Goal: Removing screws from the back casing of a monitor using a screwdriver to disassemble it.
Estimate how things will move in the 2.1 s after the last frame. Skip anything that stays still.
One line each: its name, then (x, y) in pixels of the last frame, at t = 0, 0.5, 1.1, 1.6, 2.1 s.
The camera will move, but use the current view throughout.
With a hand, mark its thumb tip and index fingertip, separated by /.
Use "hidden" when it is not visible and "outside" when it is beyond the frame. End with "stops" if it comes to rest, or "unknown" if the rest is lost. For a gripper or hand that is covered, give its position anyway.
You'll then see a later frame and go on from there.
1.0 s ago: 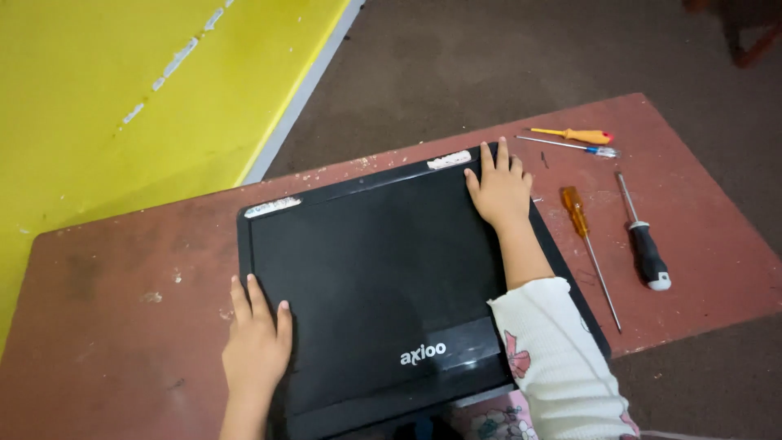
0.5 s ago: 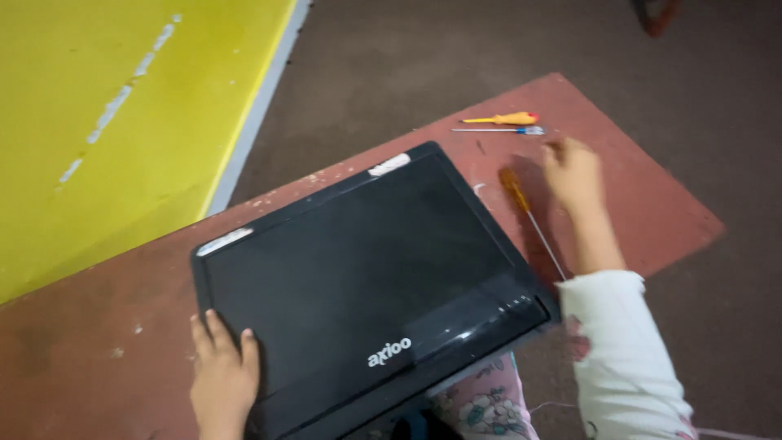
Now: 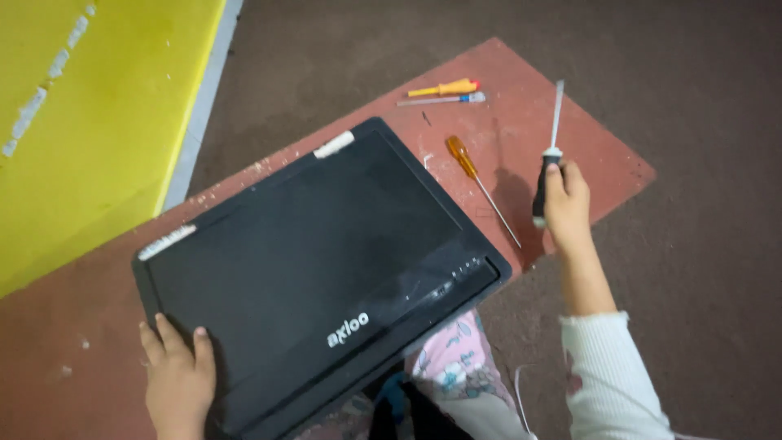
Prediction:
black-handled flathead screwdriver: (551, 159) (534, 334) (538, 371) (537, 376) (515, 354)
left hand: (201, 336)/(158, 320) (202, 340)/(171, 321) (201, 342)/(173, 324) (204, 344)/(177, 326) (205, 345)/(178, 327)
right hand: (553, 172)/(550, 166) (537, 357)/(540, 318) (545, 393)/(538, 358) (543, 394)/(539, 364) (510, 368)/(514, 342)

